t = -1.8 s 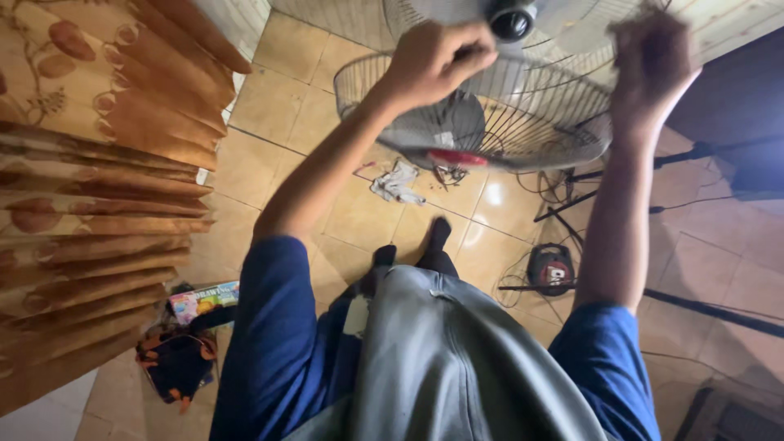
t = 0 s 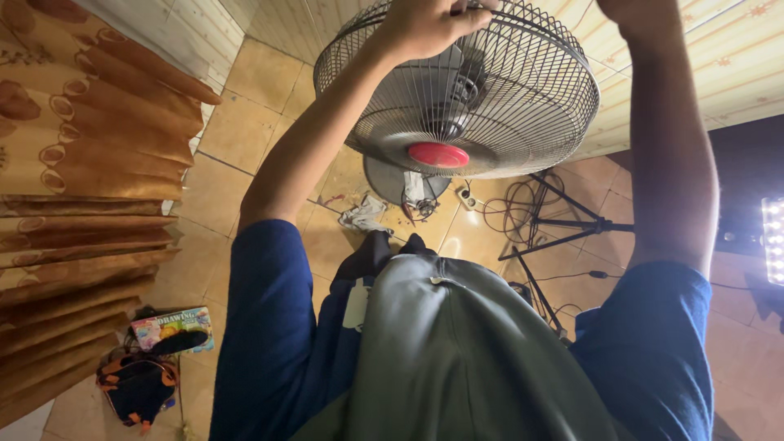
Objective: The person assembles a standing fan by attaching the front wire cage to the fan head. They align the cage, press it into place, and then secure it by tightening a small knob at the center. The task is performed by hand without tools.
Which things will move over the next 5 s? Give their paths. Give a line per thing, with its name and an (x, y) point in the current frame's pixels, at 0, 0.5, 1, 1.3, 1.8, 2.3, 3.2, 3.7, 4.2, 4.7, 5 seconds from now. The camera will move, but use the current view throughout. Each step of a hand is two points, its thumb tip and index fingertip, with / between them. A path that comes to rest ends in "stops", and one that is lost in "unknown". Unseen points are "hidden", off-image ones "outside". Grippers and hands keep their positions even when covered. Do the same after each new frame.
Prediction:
thin yellowish twist tie: hidden (515, 14) (509, 14) (506, 19) (510, 25) (515, 33) (520, 32) hidden hidden hidden hidden
left hand: (487, 16)/(488, 7) (491, 11)/(481, 13) (489, 29)/(491, 21) (489, 32)/(493, 32) (481, 30)/(482, 28) (490, 33)/(491, 32) (493, 28)/(494, 32) (510, 18)/(481, 36) (515, 11)/(479, 30) outside/(493, 2) (508, 1)/(530, 5)

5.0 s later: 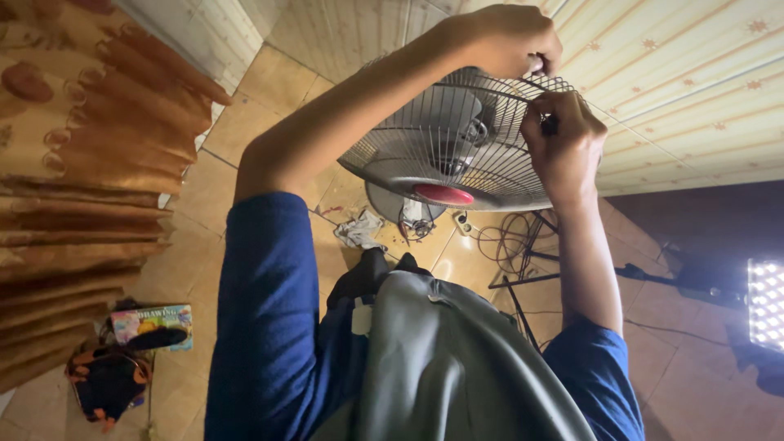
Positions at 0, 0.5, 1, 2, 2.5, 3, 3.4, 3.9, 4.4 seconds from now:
front wire fan cage with red center cap: (458, 149) (453, 146) (456, 144) (458, 154) (457, 156) (452, 169) (450, 167) (455, 160) (462, 154)
left hand: (527, 67)/(547, 74) (520, 82)/(528, 81) (516, 89)/(530, 81) (552, 52)/(548, 48) (539, 69)/(562, 38) unknown
right hand: (534, 107)/(542, 108) (535, 112)/(541, 117) (531, 114)/(539, 120) (529, 104)/(535, 104) (535, 105)/(538, 103) (529, 115)/(529, 115) (542, 125)/(546, 126) (563, 95)/(569, 102) (609, 53)/(640, 48)

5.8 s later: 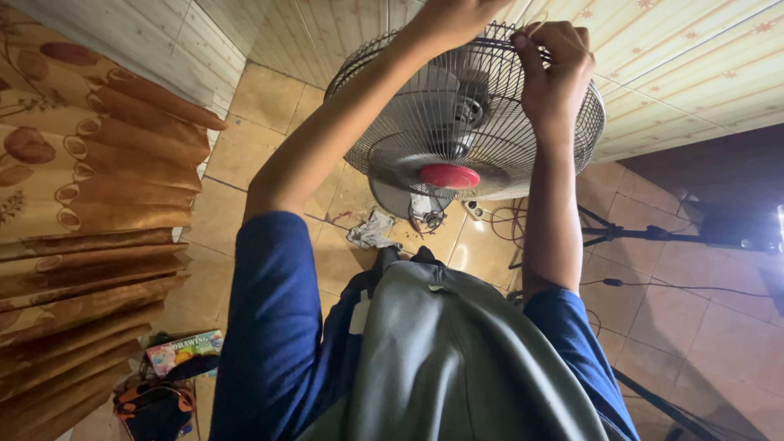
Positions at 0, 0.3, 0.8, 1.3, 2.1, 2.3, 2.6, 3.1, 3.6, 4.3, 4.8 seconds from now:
front wire fan cage with red center cap: (461, 125) (458, 122) (458, 121) (458, 123) (456, 122) (461, 113) (467, 108) (470, 105) (466, 107) (471, 104) (475, 108)
thin yellowish twist tie: hidden (535, 23) (556, 0) (532, 1) hidden hidden hidden hidden hidden hidden outside
left hand: outside/(495, 2) (526, 27)/(518, 22) (522, 3)/(514, 0) (524, 13)/(522, 2) (524, 9)/(531, 36) outside/(526, 23) (535, 7)/(532, 21) outside/(527, 2) outside outside outside
right hand: (519, 36)/(523, 35) (518, 34)/(523, 30) (557, 14)/(548, 16) (536, 13)/outside (561, 2)/(556, 2) (551, 17)/(549, 18) (551, 30)/(552, 24) (546, 16)/(548, 14) outside outside (526, 0)/outside

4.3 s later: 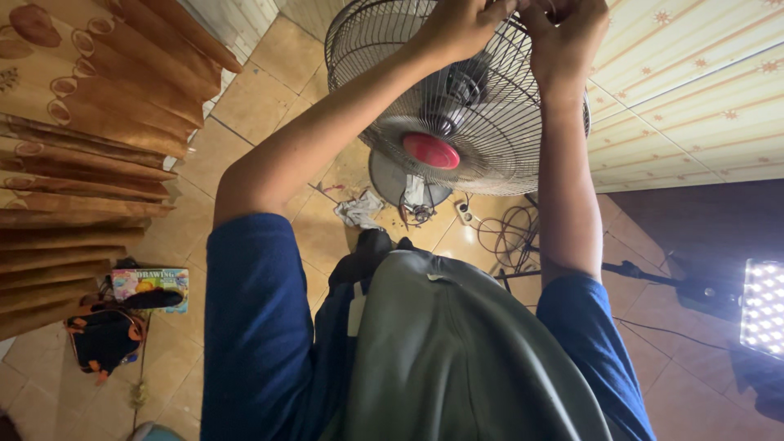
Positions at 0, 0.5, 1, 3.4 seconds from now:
front wire fan cage with red center cap: (451, 103) (452, 107) (454, 107) (465, 112)
thin yellowish twist tie: hidden (534, 15) (529, 16) (548, 26)
right hand: (528, 1)/(536, 13) (520, 14)/outside (527, 17)/(565, 7) (539, 31)/(562, 19)

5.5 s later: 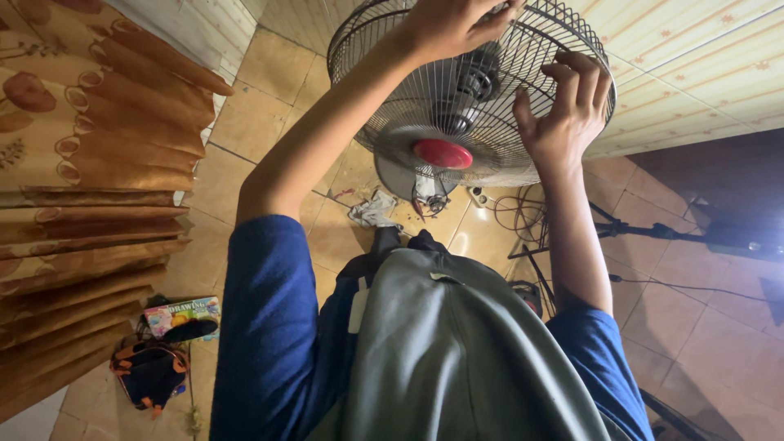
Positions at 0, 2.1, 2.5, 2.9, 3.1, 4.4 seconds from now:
front wire fan cage with red center cap: (463, 104) (453, 134) (458, 122) (453, 105) (456, 106) (460, 110)
thin yellowish twist tie: hidden hidden hidden (468, 80) (473, 105) (460, 90)
right hand: (525, 84)/(549, 66) (561, 101)/(609, 85) (575, 75)/(615, 64) (560, 93)/(593, 64) (548, 111)/(576, 78) (530, 102)/(562, 61)

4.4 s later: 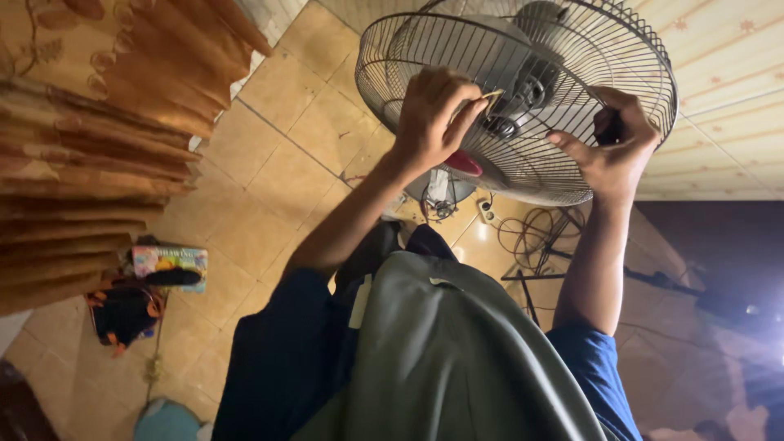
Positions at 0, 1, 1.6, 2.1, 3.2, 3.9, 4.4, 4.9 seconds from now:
front wire fan cage with red center cap: (484, 116) (466, 136) (468, 134) (464, 139) (481, 151) (491, 178) hidden hidden
thin yellowish twist tie: (490, 96) (540, 97) (557, 80) (561, 80) (573, 85) hidden hidden hidden
left hand: (484, 102)/(474, 98) (543, 100)/(532, 79) (532, 99)/(520, 92) (519, 92)/(522, 86) (560, 109)/(546, 109) (553, 131)/(554, 124) unknown
right hand: (555, 127)/(598, 95) (541, 91)/(548, 83) (585, 73)/(588, 66) (606, 60)/(611, 52) (594, 60)/(593, 77) (601, 106)/(577, 111) (599, 143)/(604, 159) (493, 172)/(498, 168)

